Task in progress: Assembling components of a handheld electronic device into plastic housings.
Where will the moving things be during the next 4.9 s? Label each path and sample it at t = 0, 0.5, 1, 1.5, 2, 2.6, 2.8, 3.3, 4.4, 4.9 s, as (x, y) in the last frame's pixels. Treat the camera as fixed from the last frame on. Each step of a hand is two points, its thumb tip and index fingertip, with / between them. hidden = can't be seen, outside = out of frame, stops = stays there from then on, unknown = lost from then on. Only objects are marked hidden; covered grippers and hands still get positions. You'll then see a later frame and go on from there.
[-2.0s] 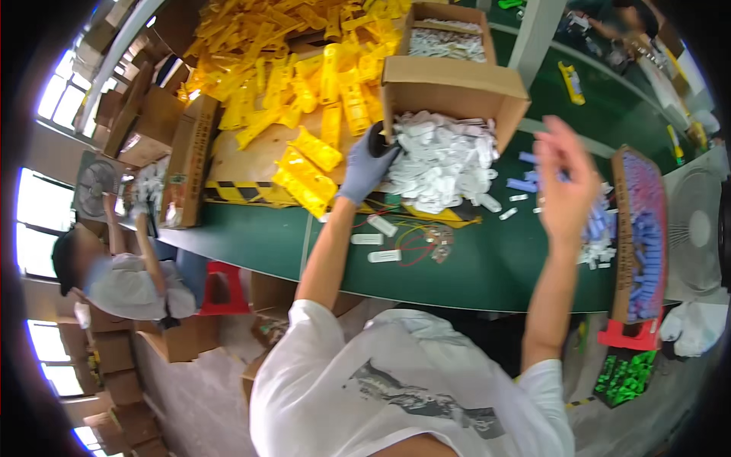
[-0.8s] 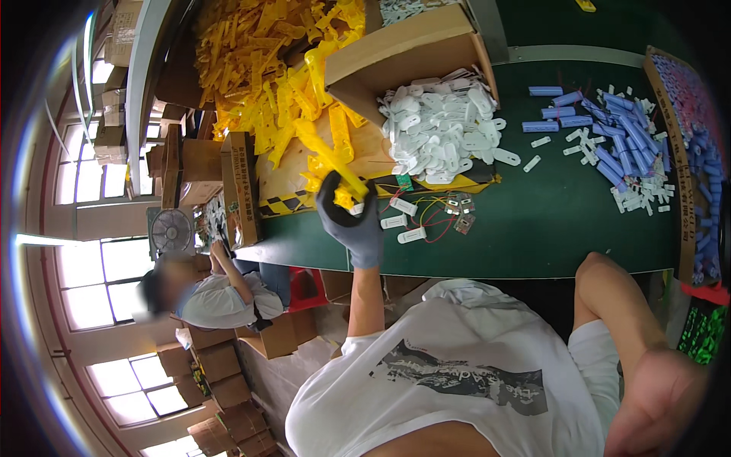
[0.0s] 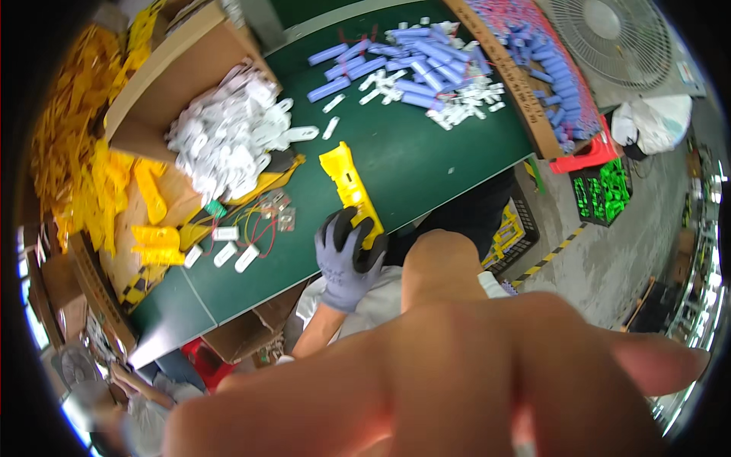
yellow plastic flashlight housing: (352, 192) (337, 198) (335, 202) (337, 200) (290, 223) (202, 285) (193, 274) (250, 210) (225, 209) (235, 198)
green circuit board with wired LED: (275, 206) (275, 206) (275, 206) (275, 206) (275, 206) (275, 206) (275, 206) hidden (320, 204) (266, 176)
white LED module with wires: (247, 258) (247, 258) (247, 258) (247, 258) (247, 258) (253, 255) (254, 245) (302, 125) (321, 134) (338, 126)
white LED module with wires: (225, 254) (225, 254) (225, 254) (225, 254) (225, 254) (225, 254) (225, 254) hidden (272, 208) (283, 199)
left hand: (378, 240)/(368, 222) (358, 227)/(338, 203) (352, 236)/(320, 204) (356, 234)/(317, 206) (326, 257)/(267, 221) (217, 302)/(200, 282) (204, 294)/(196, 269) (264, 221)/(252, 196) (240, 225)/(221, 200) (247, 212)/(238, 191)
right hand: (597, 405)/(474, 450) outside unknown

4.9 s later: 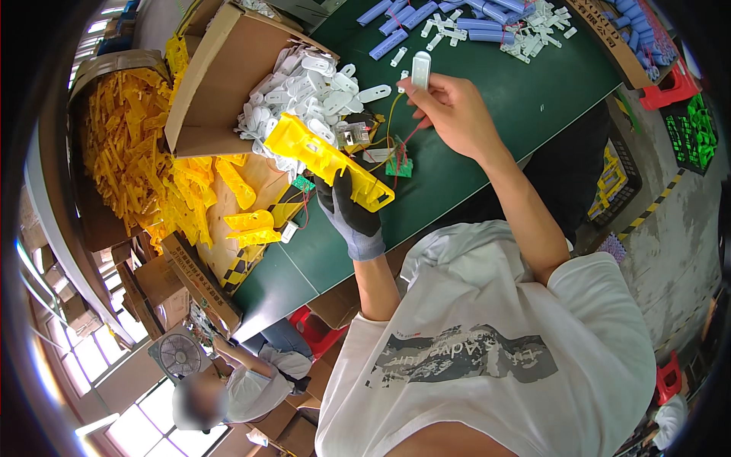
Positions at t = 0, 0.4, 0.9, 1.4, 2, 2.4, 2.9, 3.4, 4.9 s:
yellow plastic flashlight housing: (328, 161) (347, 159) (311, 214) (339, 170) (332, 193) (315, 198) (325, 165) (467, 137) (330, 193)
green circuit board with wired LED: (355, 135) (379, 143) (362, 80) (474, 155) (462, 139) (470, 137) (479, 146) hidden (440, 180)
white LED module with wires: (378, 155) hidden hidden hidden hidden hidden hidden (358, 169) (358, 169)
left hand: (342, 173)/(330, 155) (359, 170)/(350, 151) (312, 229)/(315, 194) (338, 198)/(343, 156) (359, 214)/(343, 176) (325, 218)/(323, 173) (348, 180)/(340, 154) (466, 186)/(456, 152) (341, 171)/(336, 129)
right hand: (409, 90)/(400, 94) (405, 164)/(368, 128) (348, 98)/(331, 105) (485, 136)/(453, 144) (451, 167)/(438, 115) (453, 152)/(442, 118) (483, 132)/(456, 107) (463, 146)/(446, 118) (437, 139)/(425, 161)

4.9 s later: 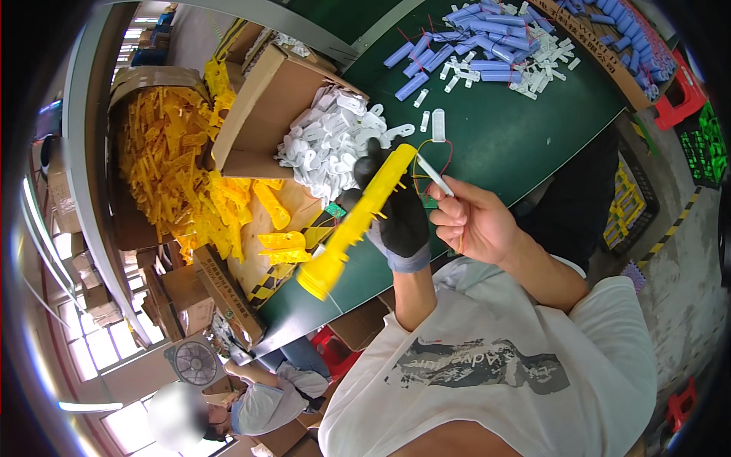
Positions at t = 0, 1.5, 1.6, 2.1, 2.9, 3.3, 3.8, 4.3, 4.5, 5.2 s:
yellow plastic flashlight housing: (358, 221) (353, 211) (353, 210) (350, 198) (358, 155) (392, 126) (435, 159) (482, 178) (482, 176) (488, 175)
green circuit board with wired LED: (453, 211) (447, 214) (446, 213) (441, 210) (458, 252) (464, 167) (499, 162) (480, 169) stops
left hand: (368, 201)/(364, 165) (365, 190)/(371, 151) (365, 191)/(370, 152) (376, 196)/(374, 174) (387, 174)/(362, 151) (404, 154)/(375, 117) (427, 165)/(434, 143) (471, 184)/(483, 174) (464, 180)/(484, 171) (467, 182)/(481, 166)
right hand: (451, 175)/(440, 194) (438, 171)/(431, 184) (438, 171)/(431, 185) (430, 212)/(429, 195) (435, 221)/(437, 173) (443, 170)/(438, 150) (491, 178)/(487, 163) (483, 175)/(496, 185) (478, 169)/(500, 178) (480, 169)/(505, 180)

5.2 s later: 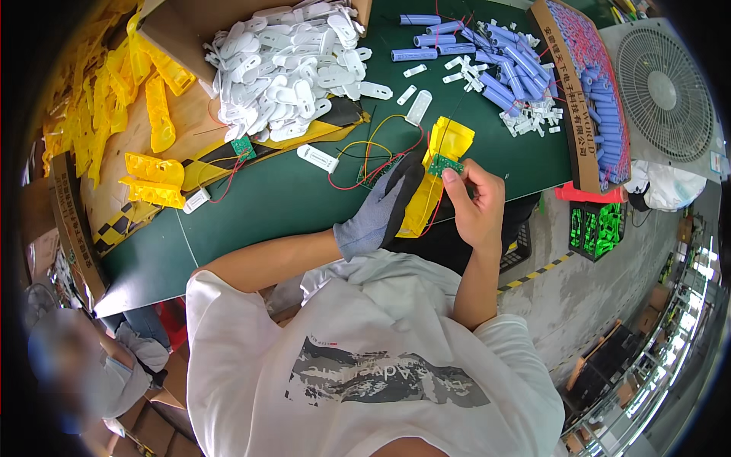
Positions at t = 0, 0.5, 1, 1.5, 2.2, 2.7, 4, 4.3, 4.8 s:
yellow plastic flashlight housing: (434, 177) (428, 187) (424, 191) (421, 191) (423, 200) (431, 212) (422, 206) stops
green circuit board with wired LED: (445, 168) (437, 171) (432, 174) (427, 178) (429, 188) (437, 205) (426, 192) stops
small white plastic switch slider: hidden hidden hidden hidden (530, 130) hidden (445, 213) (449, 209) (438, 198)
left hand: (412, 175)/(426, 165) (424, 172)/(434, 167) (417, 170)/(429, 173) (410, 177)/(421, 166) (418, 182)/(425, 154) (429, 209)/(434, 168) (420, 202)/(434, 176) (421, 201)/(432, 173) (416, 199)/(425, 180)
right hand: (445, 172)/(459, 192) (441, 177)/(455, 194) (446, 177)/(445, 190) (443, 181)/(442, 193) (526, 127)/(530, 131) (482, 120)/(486, 117) (437, 203)/(437, 214) (436, 201)/(444, 207) (420, 209)/(440, 183)

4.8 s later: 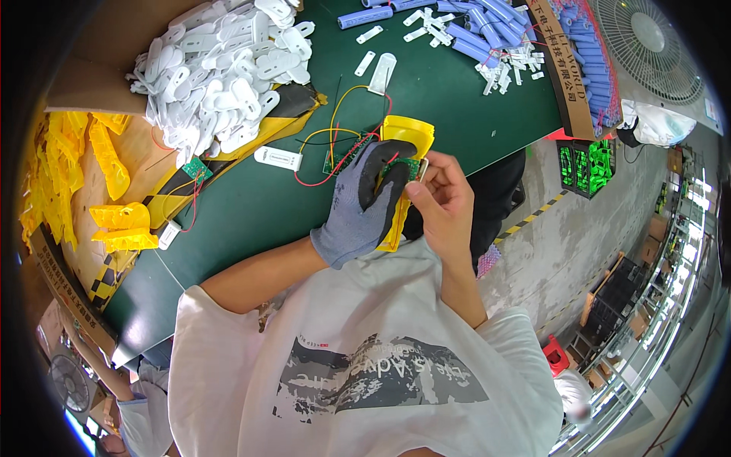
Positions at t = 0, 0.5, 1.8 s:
yellow plastic flashlight housing: (401, 185) (395, 183) (381, 167)
green circuit board with wired LED: (405, 169) (396, 166) (381, 159)
small white plastic switch slider: (421, 171) (412, 170) (404, 166)
left hand: (398, 177)/(403, 155) (392, 179)/(394, 147) (380, 175)/(383, 145)

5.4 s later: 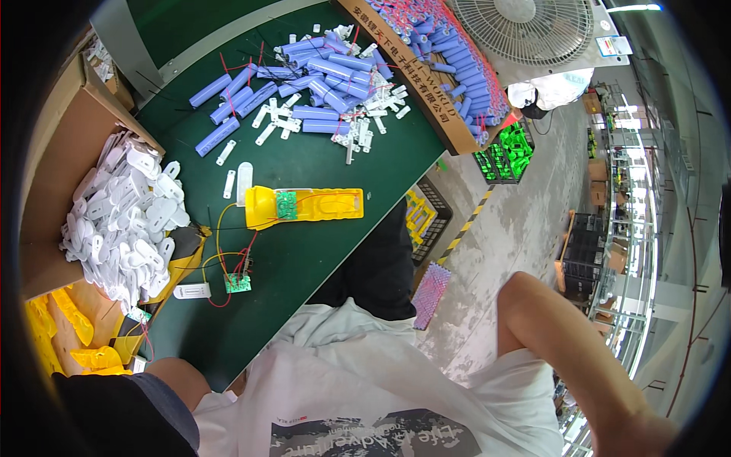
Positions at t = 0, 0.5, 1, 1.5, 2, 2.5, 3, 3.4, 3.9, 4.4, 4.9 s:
yellow plastic flashlight housing: (304, 206) (304, 206) (304, 206) (304, 206) (345, 192) (339, 218) (333, 231) (329, 236) (332, 235) (337, 236) (326, 241)
blue cylindrical battery: hidden hidden hidden hidden hidden hidden hidden hidden (326, 92) (402, 196) (345, 243)
left hand: (581, 413)/(579, 439) (166, 191)/(156, 166) (215, 234)/(236, 167) (277, 246)/(300, 182) (320, 216)/(334, 171) (326, 243)/(345, 207) (314, 247)/(317, 232) (309, 254)/(315, 241) (312, 258)/(314, 244) (316, 263)/(318, 244) (315, 265)/(314, 246)

